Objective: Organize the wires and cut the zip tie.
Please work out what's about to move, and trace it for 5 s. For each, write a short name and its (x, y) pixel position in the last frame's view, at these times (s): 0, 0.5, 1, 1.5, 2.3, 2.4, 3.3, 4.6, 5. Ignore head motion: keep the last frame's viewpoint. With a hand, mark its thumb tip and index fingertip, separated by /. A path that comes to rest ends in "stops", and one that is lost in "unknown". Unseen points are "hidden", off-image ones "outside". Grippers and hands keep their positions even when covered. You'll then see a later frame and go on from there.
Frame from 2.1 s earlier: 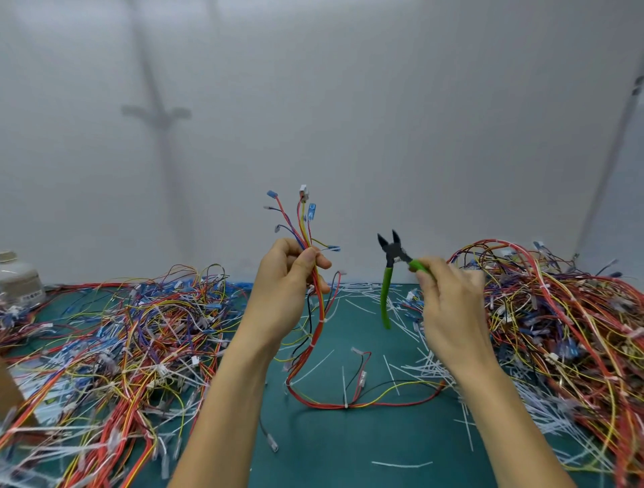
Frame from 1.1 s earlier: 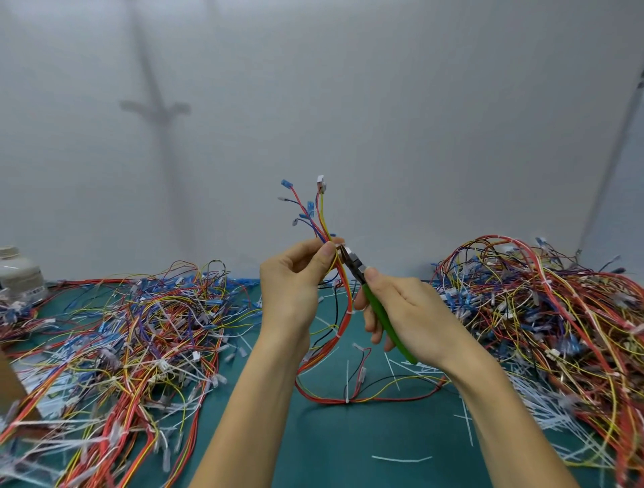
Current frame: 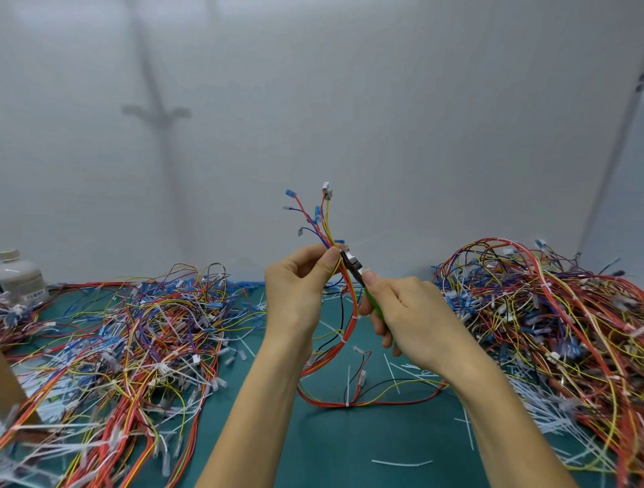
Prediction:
green-handled wire cutters: (367, 292) (397, 267) (401, 267) (400, 261) (381, 268) (397, 265) (395, 264) (386, 294) (376, 294)
multicolored wire harness: (352, 318) (352, 315) (374, 314) (368, 312) (323, 319) (318, 322) (307, 329) (305, 336) (303, 340)
left hand: (337, 249)/(344, 243) (325, 257)/(344, 248) (305, 247)/(329, 253) (346, 254)/(355, 281) (341, 255)/(355, 275) (332, 254)/(348, 277) (323, 259)/(337, 261) (331, 259)/(336, 261) (328, 266)/(337, 267)
right hand: (364, 266)/(363, 316) (359, 261)/(365, 280) (367, 275)/(372, 280) (363, 269)/(369, 272) (361, 272)/(349, 264) (374, 266)/(366, 261) (396, 244)/(374, 270) (361, 283)/(374, 305) (361, 286)/(374, 311)

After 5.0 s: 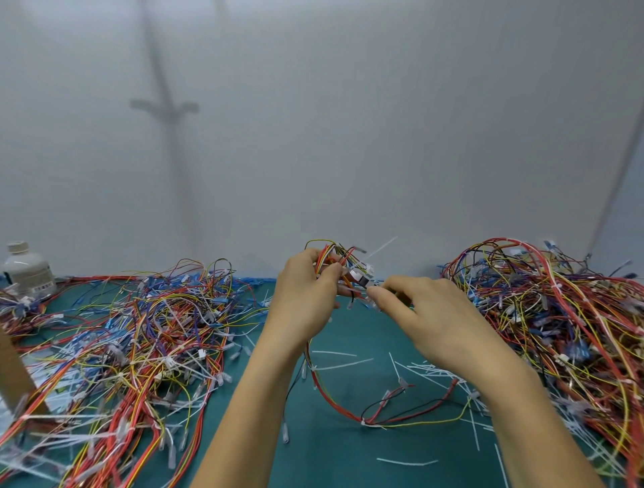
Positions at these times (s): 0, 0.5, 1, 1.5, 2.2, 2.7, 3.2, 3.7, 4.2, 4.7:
green-handled wire cutters: (384, 292) (382, 285) (394, 271) (391, 260) (406, 258) (369, 294) (373, 300) (373, 301) (396, 265) (399, 267)
multicolored wire harness: (310, 337) (309, 330) (330, 321) (338, 310) (339, 305) (336, 304) (337, 302) (337, 301) (352, 305) (362, 305)
left hand: (336, 263)/(345, 264) (330, 258)/(345, 259) (337, 256)/(348, 245) (344, 257)/(345, 236) (343, 257)/(335, 242) (334, 245)/(326, 235) (338, 248)/(331, 236) (338, 249)/(333, 237) (350, 275)/(355, 241) (359, 270)/(350, 226)
right hand: (370, 284)/(382, 309) (377, 274)/(382, 312) (365, 263)/(366, 281) (362, 259)/(359, 249) (381, 245)/(378, 249) (361, 269)/(357, 307) (362, 265)/(358, 305) (360, 265)/(358, 314) (356, 264)/(364, 265) (360, 270)/(371, 268)

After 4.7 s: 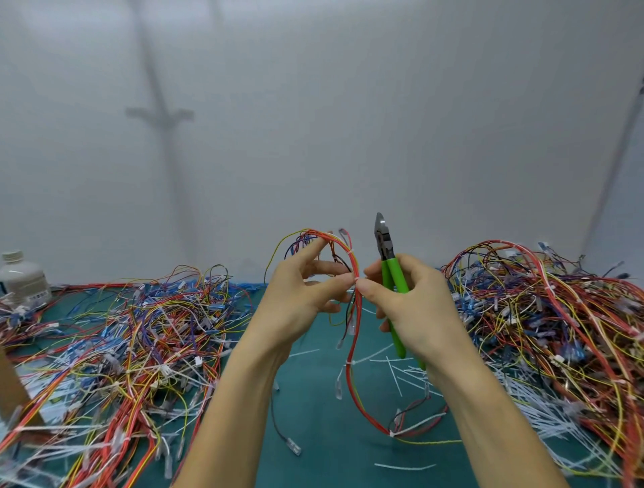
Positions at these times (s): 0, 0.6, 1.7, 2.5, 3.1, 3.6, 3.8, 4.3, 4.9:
green-handled wire cutters: (392, 272) (382, 270) (375, 294) (362, 297) (354, 294) (358, 301) (361, 301) (364, 309) (378, 278)
multicolored wire harness: (357, 310) (351, 308) (337, 304) (336, 305) (333, 304) (332, 302) (334, 301) (336, 302) (353, 306)
left hand: (353, 275)/(344, 231) (357, 264)/(328, 239) (319, 252)/(303, 233) (325, 249)/(301, 226) (323, 250)/(300, 228) (325, 249)/(295, 224) (328, 252)/(302, 226) (330, 254)/(306, 226) (343, 261)/(321, 233)
right hand: (354, 275)/(365, 273) (352, 280)/(354, 272) (363, 260)/(356, 299) (354, 266)/(348, 306) (350, 270)/(347, 313) (353, 270)/(345, 310) (356, 269)/(348, 312) (355, 269)/(352, 317) (342, 279)/(352, 283)

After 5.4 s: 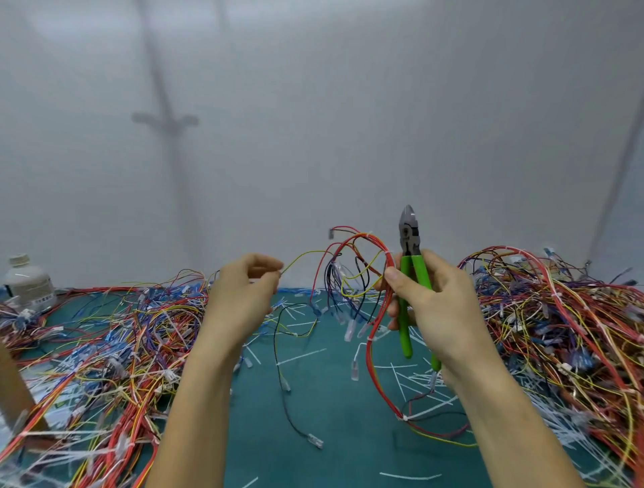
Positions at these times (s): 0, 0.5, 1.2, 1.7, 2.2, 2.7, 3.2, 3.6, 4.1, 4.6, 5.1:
green-handled wire cutters: (415, 268) (430, 260) (412, 274) (406, 276) (403, 274) (417, 269) (393, 281) (372, 288) (369, 296) (372, 303) (394, 285)
multicolored wire harness: (382, 307) (389, 298) (374, 310) (369, 314) (363, 313) (368, 308) (358, 312) (348, 318) (328, 318) (330, 319) (336, 319)
left hand: (273, 273)/(286, 265) (319, 332)/(314, 303) (323, 217)/(345, 236) (359, 271)/(357, 266) (373, 294)/(369, 294) (358, 281)/(357, 280) (338, 258)/(349, 272) (342, 260)/(356, 264) (333, 254)/(339, 253) (336, 257)/(346, 251) (322, 244)/(339, 264)
right hand: (388, 267)/(383, 268) (403, 254)/(398, 254) (377, 270)/(379, 271) (370, 274)/(375, 276) (368, 270)/(372, 272) (383, 267)/(385, 267) (361, 278)/(361, 278) (347, 281)/(341, 283) (370, 273)/(381, 318) (369, 271)/(365, 318) (394, 245)/(373, 288)

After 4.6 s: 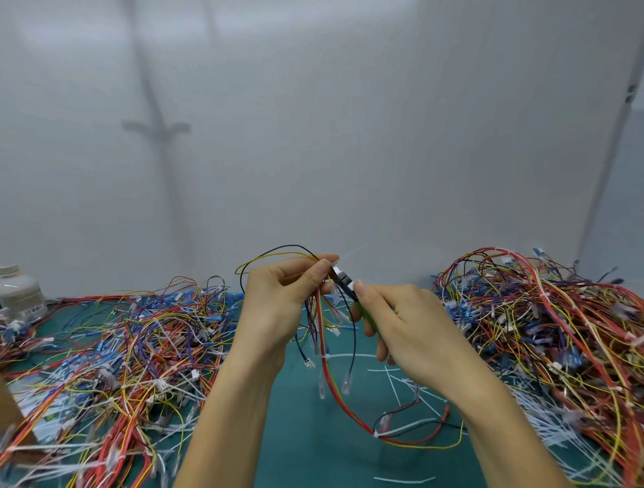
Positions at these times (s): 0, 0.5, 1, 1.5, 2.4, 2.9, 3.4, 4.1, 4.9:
green-handled wire cutters: (362, 307) (384, 289) (374, 285) (395, 276) (397, 277) (377, 288) (362, 309) (395, 282) (372, 328)
multicolored wire harness: (321, 324) (327, 324) (345, 325) (349, 316) (363, 324) (327, 325) (330, 324) (351, 317) (335, 306)
left hand: (327, 263)/(336, 256) (312, 250)/(329, 269) (322, 308)/(340, 268) (285, 271)/(271, 273) (300, 259)/(313, 267) (326, 255)/(343, 268) (327, 266)/(343, 251) (350, 306)/(343, 249) (329, 280)/(304, 227)
right hand: (358, 275)/(356, 322) (382, 250)/(363, 292) (343, 285)/(343, 287) (362, 277)/(366, 279) (364, 279)/(368, 282) (344, 292)/(350, 292) (328, 330)/(342, 326) (349, 288)/(374, 285) (351, 287)/(352, 336)

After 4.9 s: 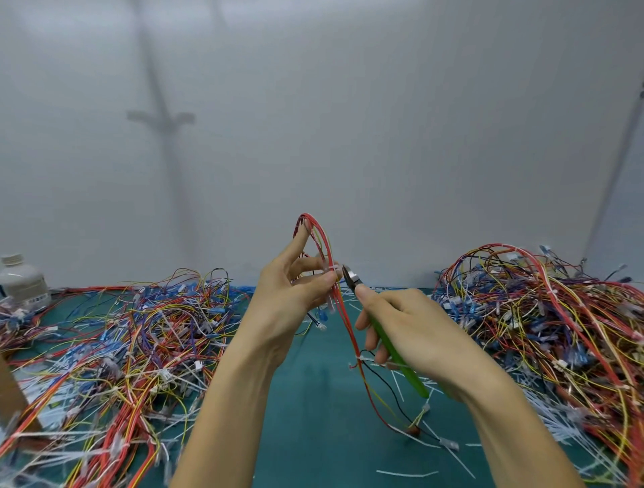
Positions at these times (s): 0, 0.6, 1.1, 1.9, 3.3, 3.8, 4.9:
green-handled wire cutters: (377, 322) (376, 323) (374, 316) (386, 300) (404, 290) (375, 315) (376, 312)
multicolored wire harness: (340, 300) (343, 298) (343, 298) (313, 297) (343, 288) stops
left hand: (335, 273)/(310, 219) (338, 274)/(313, 221) (339, 273)/(312, 222) (312, 266)/(272, 237) (349, 271)/(301, 218) (352, 273)/(319, 220) (353, 270)/(323, 214)
right hand: (357, 281)/(357, 329) (356, 278)/(360, 328) (354, 278)/(364, 329) (355, 310)/(366, 316) (395, 250)/(378, 288) (368, 269)/(359, 322) (370, 264)/(359, 320)

